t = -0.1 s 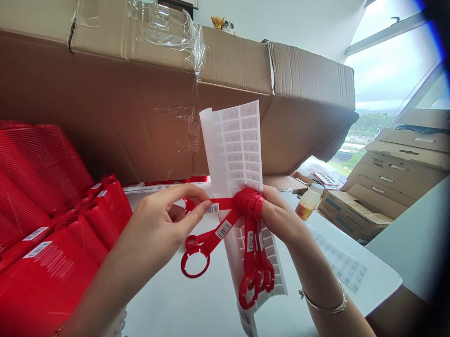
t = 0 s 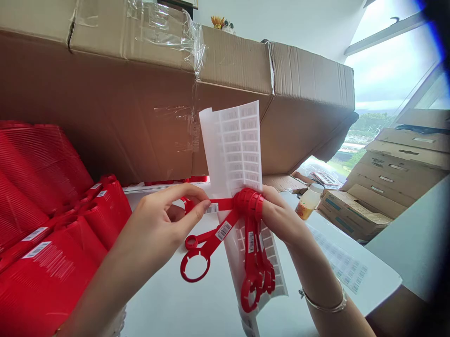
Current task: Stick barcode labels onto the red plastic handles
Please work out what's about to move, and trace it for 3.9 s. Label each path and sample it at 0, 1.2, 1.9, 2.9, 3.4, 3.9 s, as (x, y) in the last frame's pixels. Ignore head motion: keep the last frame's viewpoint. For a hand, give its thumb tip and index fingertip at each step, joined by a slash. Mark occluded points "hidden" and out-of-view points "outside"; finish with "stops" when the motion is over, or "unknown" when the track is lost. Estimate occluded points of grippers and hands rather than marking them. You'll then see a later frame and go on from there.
bunch of red plastic handles: (243, 230) (241, 230) (231, 224) (245, 209) (230, 224) (229, 217)
white barcode label sheet: (243, 201) (241, 202) (235, 195) (167, 248) (161, 271) (161, 271)
small barcode sticker: (212, 208) (212, 205) (205, 192) hidden hidden hidden
left hand: (211, 204)/(209, 210) (210, 197)/(200, 194) (215, 187)/(183, 179) (179, 207)/(173, 209) (241, 232)/(242, 216) (240, 222)/(242, 225)
right hand: (244, 200)/(240, 209) (244, 201)/(239, 210) (238, 196)/(236, 205) (256, 196)/(235, 190) (230, 199)/(223, 199) (230, 194)/(228, 194)

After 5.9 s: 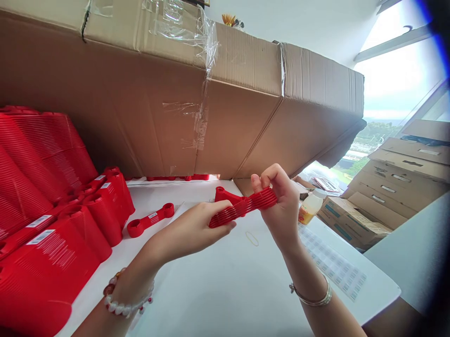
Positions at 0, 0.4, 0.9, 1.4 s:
bunch of red plastic handles: (243, 207) (247, 206) (248, 203) (212, 182)
left hand: (240, 224)/(228, 231) (244, 210)/(231, 233) (236, 223)/(239, 215) (212, 194)/(210, 192)
right hand: (255, 179)/(268, 194) (255, 180)/(271, 198) (272, 170)/(286, 193) (244, 185)/(241, 160)

